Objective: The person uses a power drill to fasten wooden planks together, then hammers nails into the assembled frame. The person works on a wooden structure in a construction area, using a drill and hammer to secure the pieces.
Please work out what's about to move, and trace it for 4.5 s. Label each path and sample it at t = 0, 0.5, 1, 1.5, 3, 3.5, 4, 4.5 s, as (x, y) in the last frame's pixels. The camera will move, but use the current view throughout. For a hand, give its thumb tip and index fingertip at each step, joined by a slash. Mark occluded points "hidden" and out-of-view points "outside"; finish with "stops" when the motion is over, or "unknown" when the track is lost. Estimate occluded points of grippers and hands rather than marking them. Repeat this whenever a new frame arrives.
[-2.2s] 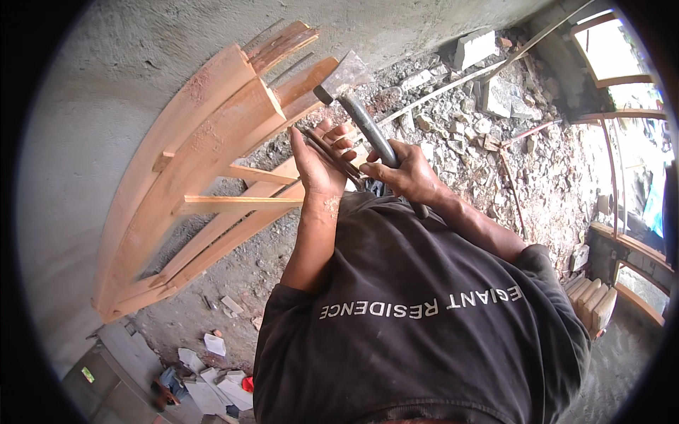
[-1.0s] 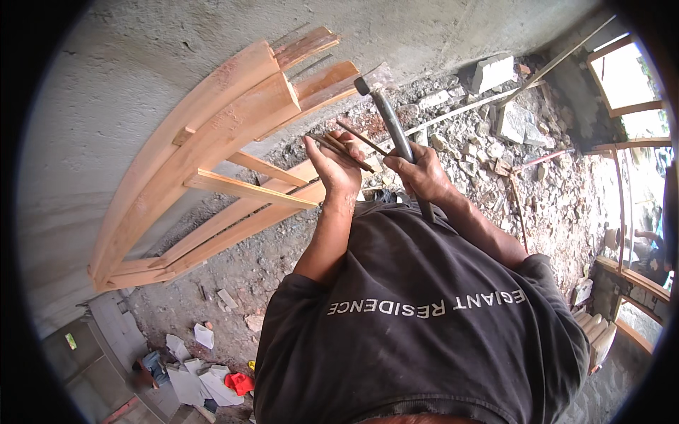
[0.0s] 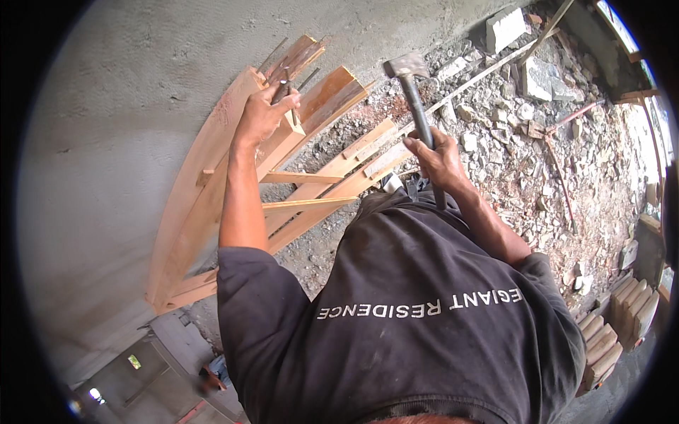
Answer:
hatchet with gray metal handle: (416, 108) (463, 118) (447, 116) (387, 110) (461, 55) (487, 53) (453, 77) (368, 121)
bunch of short metal rods: (280, 93) (300, 98) hidden hidden (246, 153) (246, 149) stops
short rusty metal rod: (287, 83) (312, 95) (319, 101) (316, 99) (315, 106) stops
left hand: (298, 98)/(296, 99) (313, 105)/(308, 106) (323, 114)/(313, 99) (320, 112)/(308, 97) (251, 145)/(242, 144) stops
right hand: (407, 141)/(412, 143) (448, 143)/(448, 147) (449, 137)/(443, 147) (394, 130)/(393, 124) (437, 72)/(429, 86) (449, 66)/(435, 81) (436, 85)/(425, 100) (394, 122)/(395, 128)

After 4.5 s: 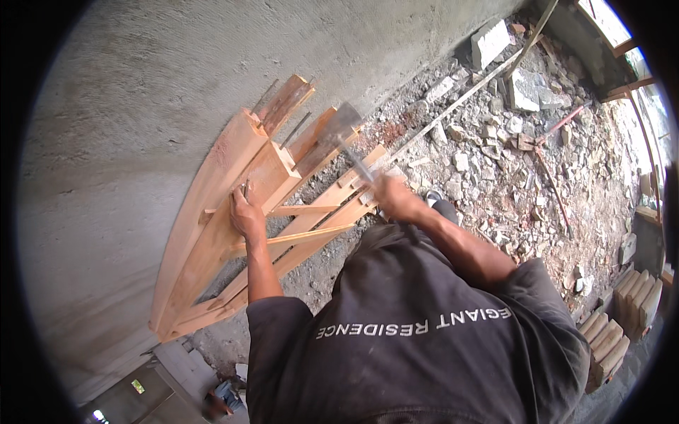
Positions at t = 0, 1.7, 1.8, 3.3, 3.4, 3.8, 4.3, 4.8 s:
hatchet with gray metal handle: (359, 164) (412, 85) (428, 69) (467, 197) (465, 199) (409, 218) (302, 273) (297, 269)
bunch of short metal rods: (245, 191) (248, 187) (248, 187) (347, 245) (346, 245) (334, 252) (292, 279) (266, 281)
left hand: (248, 188)/(242, 189) (250, 186)/(244, 189) (251, 186)/(244, 189) (315, 241)/(337, 223) (316, 241)/(337, 223) (319, 242)/(327, 233) (282, 272)/(287, 261) (271, 278)/(272, 272)
right hand: (384, 164)/(385, 168) (413, 102)/(406, 117) (424, 86)/(414, 102) (470, 216)/(482, 216) (469, 217)/(480, 216) (409, 243)/(422, 234) (308, 296)/(323, 285) (300, 290)/(310, 285)

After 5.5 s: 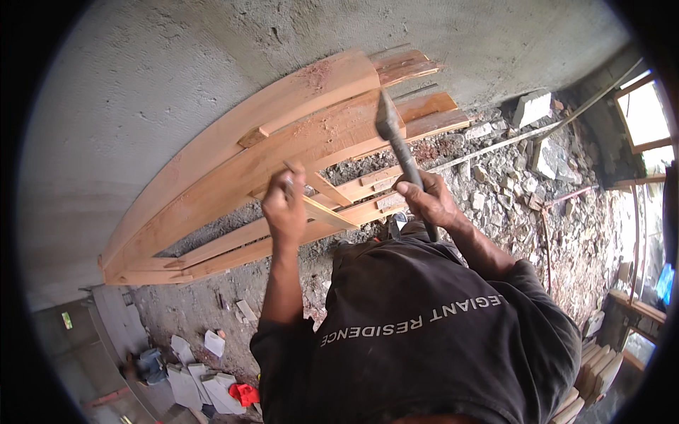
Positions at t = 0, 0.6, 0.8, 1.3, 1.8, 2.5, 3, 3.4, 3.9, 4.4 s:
hatchet with gray metal handle: (403, 157) (438, 162) (438, 163) (434, 162) (430, 155) (403, 77) (458, 51) (414, 66) (463, 37) (522, 27)
bunch of short metal rods: (287, 191) (300, 104) (301, 105) (305, 99) (315, 101) (320, 103) (323, 106) (295, 108) (239, 162) (240, 164)
short rusty metal rod: (294, 173) (314, 99) (316, 98) (320, 97) (326, 97) (331, 99) (333, 102) (328, 106) stops
left hand: (299, 175)/(298, 169) (314, 100)/(312, 103) (315, 101)/(315, 105) (317, 98)/(317, 102) (329, 100)/(326, 102) (332, 107)/(330, 106) (335, 110)/(330, 108) (304, 105)/(302, 103) (241, 158)/(238, 159) (243, 159)/(237, 161)
right hand: (399, 185)/(402, 192) (432, 184)/(431, 195) (433, 186)/(432, 197) (445, 180)/(424, 191) (438, 176)/(421, 185) (407, 106)/(414, 79) (449, 71)/(463, 41) (418, 104)/(425, 72) (460, 62)/(463, 30) (518, 31)/(504, 17)

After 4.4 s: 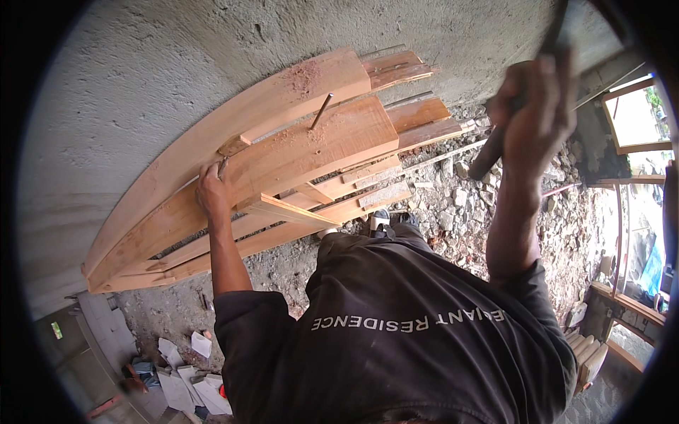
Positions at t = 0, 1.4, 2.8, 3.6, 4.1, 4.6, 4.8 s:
hatchet with gray metal handle: (546, 53) (527, 37) (415, 65) (426, 100) (357, 142) (383, 116) (389, 113)
bunch of short metal rods: (222, 167) (226, 165) (226, 162) (276, 175) (344, 181) (353, 179) (297, 134)
short rusty metal rod: hidden hidden hidden hidden hidden (367, 167) (321, 148)
left hand: (224, 162)/(218, 164) (227, 160)/(221, 159) (229, 159)/(223, 157) (254, 146)/(288, 143) (337, 158)/(371, 162) (367, 177)/(364, 178) (316, 134)/(317, 137)
right hand: (544, 59)/(527, 37) (523, 48)/(509, 27) (429, 115)/(433, 77) (401, 135)/(400, 136) (358, 172)/(356, 172) (372, 152)/(373, 154) (372, 144)/(373, 145)

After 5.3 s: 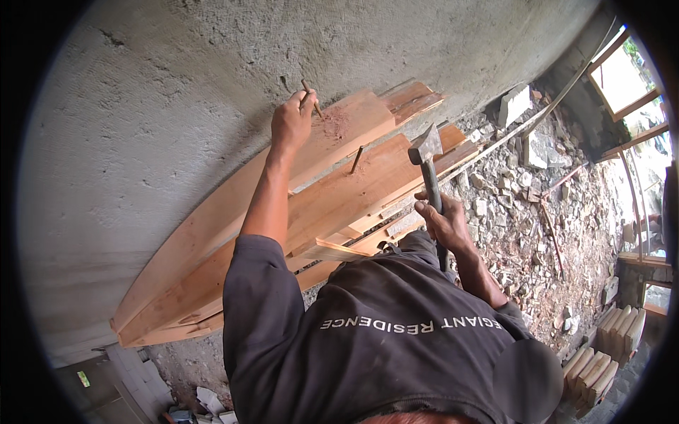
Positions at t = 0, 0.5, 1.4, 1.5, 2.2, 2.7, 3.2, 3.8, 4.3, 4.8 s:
hatchet with gray metal handle: (431, 182) (438, 176) (433, 177) (432, 177) (406, 75) (383, 69) (374, 86) (393, 85) (389, 63) (370, 88)
short rusty metal rod: (312, 100) (312, 104) (314, 105) (313, 104) (324, 103) (325, 102) (329, 102) (320, 102) (326, 103) (326, 103)
left hand: (313, 94)/(311, 99) (311, 99)/(309, 104) (312, 98)/(311, 105) (313, 99)/(313, 106) (325, 102)/(319, 104) (327, 102)/(320, 102) (332, 98)/(324, 99) (322, 98)/(316, 102) (328, 100)/(320, 105) (328, 98)/(323, 96)
right hand: (417, 204)/(419, 201) (435, 198)/(431, 199) (432, 193)/(428, 200) (431, 193)/(427, 199) (414, 100)/(409, 79) (390, 97)/(386, 71) (386, 96)/(383, 70) (402, 101)/(401, 83) (394, 86)/(389, 64) (386, 105)/(381, 76)

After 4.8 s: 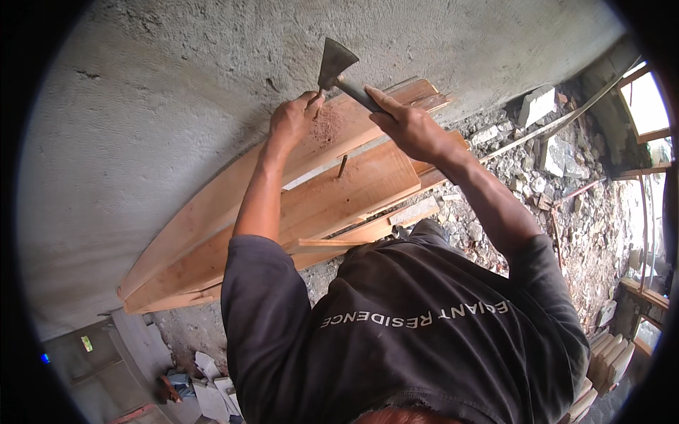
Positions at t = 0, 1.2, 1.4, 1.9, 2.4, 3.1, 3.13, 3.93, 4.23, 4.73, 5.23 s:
hatchet with gray metal handle: (361, 95) (416, 52) (494, 35) (438, 51) (387, 84) (430, 38) (461, 23) (402, 66) (371, 111) (419, 115) (433, 135)
bunch of short metal rods: hidden (271, 151) (273, 150) (275, 145) (275, 150) (272, 153) (272, 154) (274, 155) (274, 153) (279, 137) (318, 127)
left hand: (322, 98)/(319, 95) (273, 150)/(269, 145) (274, 150)/(271, 146) (277, 144)/(273, 141) (277, 146)/(272, 145) (274, 148)/(269, 149) (275, 149)/(270, 150) (275, 152)/(271, 155) (277, 148)/(273, 150) (283, 133)/(282, 132) (311, 108)/(313, 110)
right hand: (376, 115)/(375, 81) (428, 85)/(426, 101) (433, 80)/(425, 89) (414, 107)/(424, 86) (397, 118)/(405, 128) (438, 74)/(441, 88) (452, 59)/(448, 74) (420, 103)/(426, 109) (397, 125)/(409, 130) (430, 157)/(446, 167) (440, 175)/(449, 184)

